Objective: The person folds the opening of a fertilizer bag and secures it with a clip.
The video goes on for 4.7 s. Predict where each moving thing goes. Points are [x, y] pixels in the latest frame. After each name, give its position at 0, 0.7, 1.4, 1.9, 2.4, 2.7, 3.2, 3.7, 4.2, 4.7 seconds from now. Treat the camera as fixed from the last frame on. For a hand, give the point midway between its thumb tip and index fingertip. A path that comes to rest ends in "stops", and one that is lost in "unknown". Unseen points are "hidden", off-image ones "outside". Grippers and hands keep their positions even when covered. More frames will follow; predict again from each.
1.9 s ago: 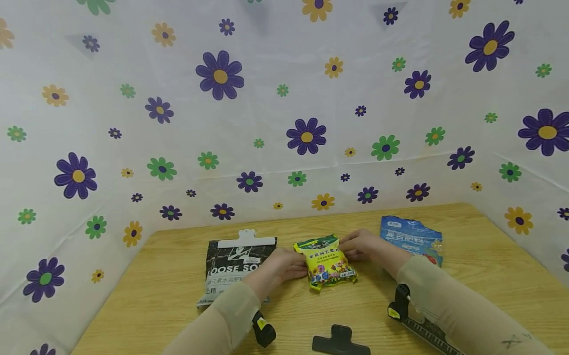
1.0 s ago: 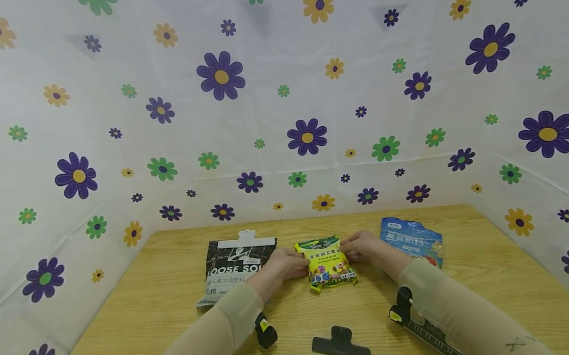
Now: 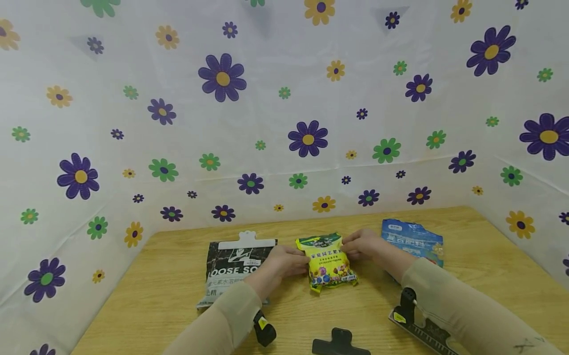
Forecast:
yellow and green fertilizer bag: [326, 262] [324, 258] [322, 255] [321, 254] [321, 254] [320, 254] [318, 253] [318, 255] stops
left hand: [299, 253] [297, 251] [295, 249] [294, 248] [293, 250] [293, 250] [292, 252] [291, 253] [290, 256] [289, 258]
right hand: [328, 242] [329, 240] [327, 239] [327, 240] [327, 242] [327, 242] [325, 244] [326, 246] [326, 249] [329, 255]

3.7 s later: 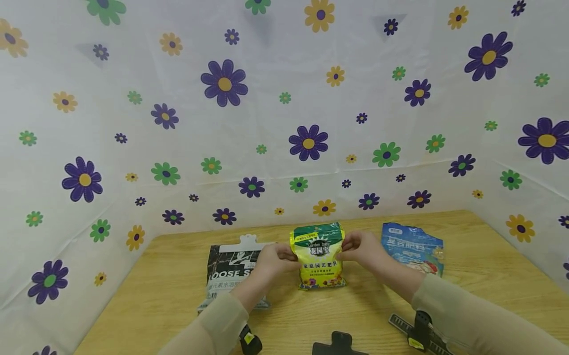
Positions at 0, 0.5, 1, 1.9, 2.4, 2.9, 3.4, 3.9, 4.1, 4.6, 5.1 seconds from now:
left hand: [292, 256] [290, 258] [290, 261] [288, 258] [285, 249] [284, 243] [284, 243] [281, 240] [280, 243] [282, 245] [284, 245]
right hand: [326, 249] [326, 252] [330, 257] [328, 256] [328, 252] [328, 249] [329, 244] [328, 238] [328, 236] [328, 242] [326, 243]

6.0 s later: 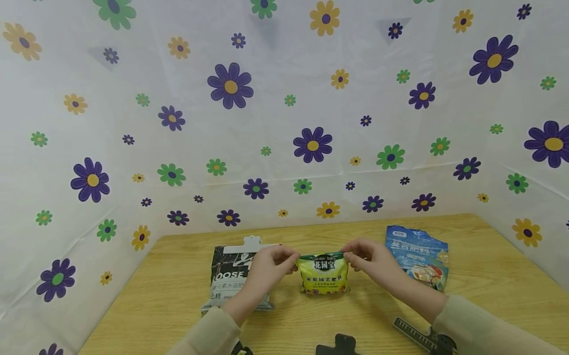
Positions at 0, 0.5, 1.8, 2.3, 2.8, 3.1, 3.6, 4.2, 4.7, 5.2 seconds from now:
right hand: [330, 249] [330, 251] [332, 253] [332, 254] [333, 255] [333, 255] [337, 252] [339, 258] [339, 265] [339, 274]

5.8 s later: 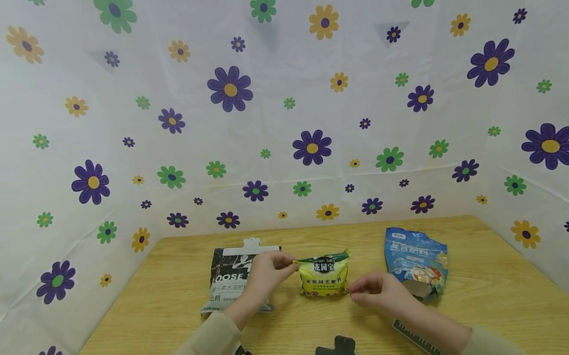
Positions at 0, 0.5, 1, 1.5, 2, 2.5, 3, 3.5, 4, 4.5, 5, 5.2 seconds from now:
right hand: [338, 287] [338, 292] [338, 302] [336, 309] [335, 314] [333, 319] [333, 327] [331, 330] stops

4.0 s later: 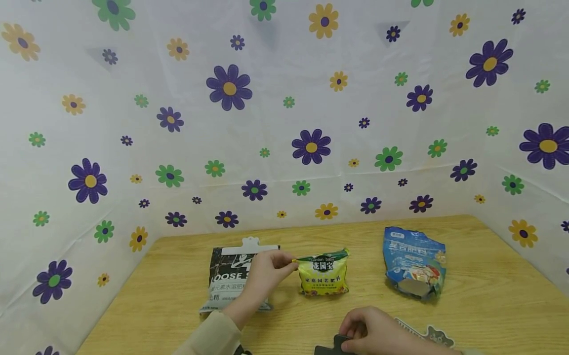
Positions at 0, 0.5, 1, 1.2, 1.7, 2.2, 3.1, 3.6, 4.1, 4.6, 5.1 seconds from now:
plain black bag clip: [343, 351] [343, 351] [345, 353] [345, 353] [347, 352] [346, 349] [347, 344] [349, 341] [350, 335] [350, 329] [351, 323]
right hand: [330, 332] [330, 333] [331, 333] [332, 332] [330, 327] [330, 324] [332, 320] [331, 317] [331, 310] [332, 305] [332, 302]

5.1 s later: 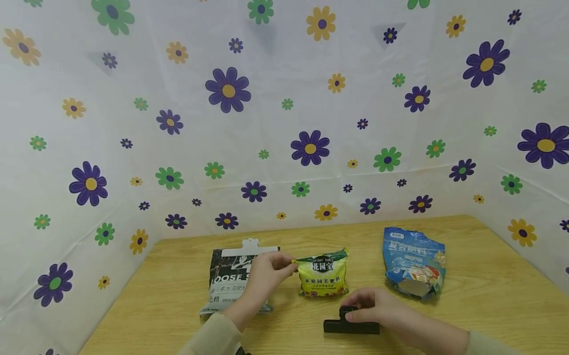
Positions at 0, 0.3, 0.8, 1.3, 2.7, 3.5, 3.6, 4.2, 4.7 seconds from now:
plain black bag clip: [351, 323] [350, 320] [350, 310] [350, 304] [344, 287] [344, 272] [344, 268] [338, 252] [331, 251]
right hand: [332, 302] [331, 299] [331, 290] [330, 284] [326, 269] [328, 255] [327, 251] [322, 238] [315, 239]

